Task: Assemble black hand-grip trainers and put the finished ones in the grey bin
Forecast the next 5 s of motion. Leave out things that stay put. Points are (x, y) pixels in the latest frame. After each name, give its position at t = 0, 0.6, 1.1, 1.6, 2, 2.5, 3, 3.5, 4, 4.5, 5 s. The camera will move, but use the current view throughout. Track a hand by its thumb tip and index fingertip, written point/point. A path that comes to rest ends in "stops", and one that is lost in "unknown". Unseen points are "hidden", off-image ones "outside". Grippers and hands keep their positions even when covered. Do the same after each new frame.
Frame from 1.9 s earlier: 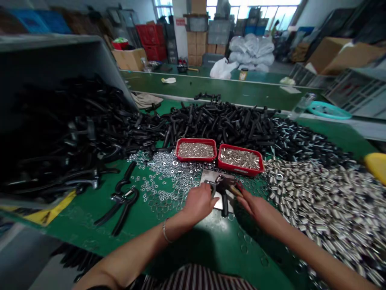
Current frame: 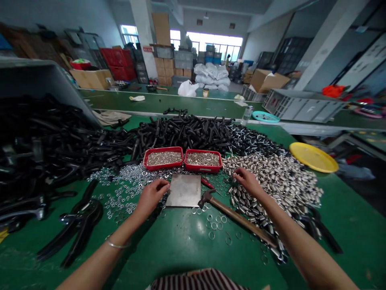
black grip handle with pivot head: hidden hidden hidden hidden hidden hidden hidden (110, 156) (172, 184) (189, 195) (190, 205)
small silver metal sleeve: (234, 174) (225, 173) (222, 168) (198, 184) (201, 188) (197, 190) (196, 180) (205, 180) (206, 181) (206, 184) (200, 187)
small silver washer: (168, 186) (196, 187) (196, 187) (196, 185) (199, 189) (195, 190) hidden hidden hidden hidden hidden
left hand: (169, 185)/(169, 184) (196, 188)/(197, 186) (196, 187)/(197, 186) (197, 184)/(197, 183) (198, 189)/(199, 188) (193, 189)/(195, 186) (169, 180)/(174, 177) (119, 155)/(119, 155) (175, 174)/(179, 170) (199, 191)/(199, 187) (203, 197)/(205, 198)
right hand: (234, 176)/(233, 175) (223, 173)/(231, 174) (221, 167)/(225, 172) (199, 181)/(205, 185) (203, 182)/(203, 184) (197, 184)/(197, 187) (196, 182)/(197, 178) (199, 181)/(204, 181) (201, 183)/(204, 183) (203, 185)/(205, 186) (197, 187)/(200, 189)

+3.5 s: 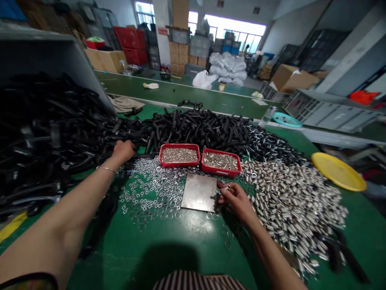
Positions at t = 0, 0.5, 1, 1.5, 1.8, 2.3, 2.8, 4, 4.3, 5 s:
black grip handle with pivot head: (127, 149) (194, 191) (209, 205) (211, 216) (197, 187) (202, 183) (208, 192) (202, 191) (204, 190) (208, 200)
small silver metal sleeve: (228, 189) (228, 191) (229, 194) (224, 197) (201, 172) (205, 173) (208, 181) (197, 174) (196, 173) (206, 178)
black-headed adjusting bolt: hidden hidden hidden hidden hidden hidden hidden hidden (247, 160) (222, 189)
left hand: (136, 149)/(135, 148) (200, 180)/(201, 175) (224, 203)/(221, 195) (230, 211)/(228, 210) (210, 179)/(208, 183) (213, 175)/(214, 176) (214, 184)/(213, 183) (208, 173)/(206, 177) (208, 171)/(205, 175) (216, 182)/(214, 184)
right hand: (223, 190)/(225, 189) (224, 192)/(226, 192) (228, 196)/(228, 196) (223, 198)/(224, 199) (236, 184)/(234, 186) (231, 183)/(229, 180) (220, 189)/(217, 189) (247, 150)/(249, 147) (246, 165)/(246, 159) (224, 196)/(224, 192)

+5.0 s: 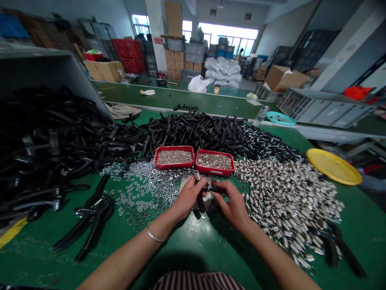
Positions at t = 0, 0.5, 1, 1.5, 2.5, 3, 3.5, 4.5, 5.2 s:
wooden-handled claw hammer: hidden hidden hidden hidden hidden (242, 220) (250, 216) (251, 222) (232, 201)
black grip handle with pivot head: (201, 198) (206, 196) (202, 194) (200, 193) (199, 193) (193, 190) stops
small silver metal sleeve: (197, 176) (198, 177) (197, 181) (196, 182) (204, 186) stops
black-headed adjusting bolt: (212, 186) (208, 185) (205, 189) hidden hidden hidden hidden hidden hidden
left hand: (206, 179)/(206, 182) (204, 182)/(202, 183) (203, 183)/(202, 185) (201, 183)/(202, 186) (205, 188)/(204, 189) (204, 160)/(204, 162) (204, 158)/(205, 160) (202, 175)/(202, 176) (203, 198)/(200, 176)
right hand: (214, 193)/(215, 188) (206, 191)/(210, 195) (209, 185)/(202, 204) (202, 194)/(203, 201) (207, 197)/(207, 196) (232, 216)/(229, 210) (239, 207)/(237, 200) (234, 200)/(232, 205) (221, 192)/(219, 192)

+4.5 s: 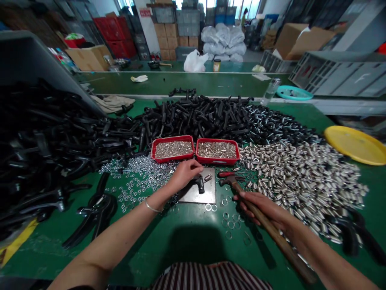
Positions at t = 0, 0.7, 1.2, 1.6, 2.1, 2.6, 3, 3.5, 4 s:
wooden-handled claw hammer: (259, 216) (239, 194) (228, 202) (224, 212) stops
black grip handle with pivot head: (195, 182) (197, 184) (198, 183) (204, 192) (210, 194) (204, 199) (206, 205) (207, 209) (204, 206)
curved black grip lever: hidden hidden hidden hidden (137, 147) (124, 133) (193, 196) (198, 189) (195, 190)
left hand: (203, 167)/(204, 169) (206, 192)/(202, 168) (205, 187)/(194, 168) (195, 183)/(191, 164) (144, 154)/(144, 153) (138, 139)/(136, 134) (202, 179)/(201, 186) (205, 185)/(201, 191) (199, 192)/(198, 188)
right hand: (240, 193)/(238, 198) (225, 186)/(223, 185) (219, 178)/(217, 176) (211, 177)/(207, 177) (217, 173)/(211, 178) (209, 177)/(207, 183) (210, 181)/(210, 186) (211, 184)/(212, 190) (206, 191)/(205, 194)

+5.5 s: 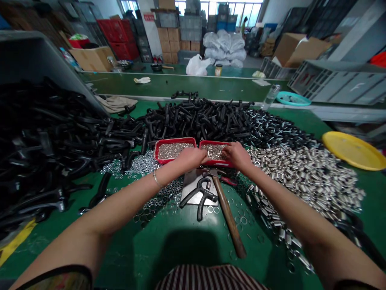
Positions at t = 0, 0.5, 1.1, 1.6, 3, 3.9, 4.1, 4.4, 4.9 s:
wooden-handled claw hammer: (227, 211) (227, 211) (227, 211) (227, 211) (248, 205) (261, 228) stops
black grip handle with pivot head: (203, 201) (203, 201) (203, 201) (202, 202) (203, 200) (208, 195) stops
red-handled pointed tool: (229, 181) (229, 181) (229, 181) (229, 181) (229, 181) (265, 179) (262, 174) (254, 162) (215, 168)
left hand: (210, 161)/(203, 159) (209, 146)/(208, 146) (198, 169)/(197, 166) (201, 185)/(199, 187) (200, 202)/(204, 187) (193, 185)/(192, 176) (200, 193)/(197, 181) stops
right hand: (222, 153)/(223, 154) (217, 146)/(217, 147) (213, 179)/(214, 183) (210, 181)/(212, 181) (232, 195)/(229, 192) (260, 179)/(266, 191) (257, 176)/(262, 184) (245, 170)/(248, 169) (207, 171)/(210, 171)

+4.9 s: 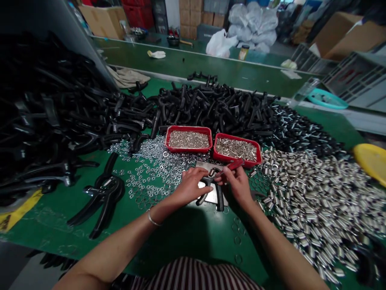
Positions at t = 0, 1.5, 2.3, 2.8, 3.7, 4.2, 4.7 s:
red-handled pointed tool: (233, 166) (233, 165) (214, 174) (244, 168) hidden hidden hidden
left hand: (212, 189)/(211, 176) (211, 189)/(210, 176) (210, 189)/(210, 176) (211, 184)/(211, 169) (180, 137)/(184, 137) (214, 177)/(211, 178) (213, 182)/(214, 179)
right hand: (226, 169)/(227, 169) (226, 169)/(226, 169) (213, 176)/(215, 175) (242, 174)/(244, 174) (196, 137)/(196, 138) (196, 139)/(196, 138) (218, 160)/(217, 162)

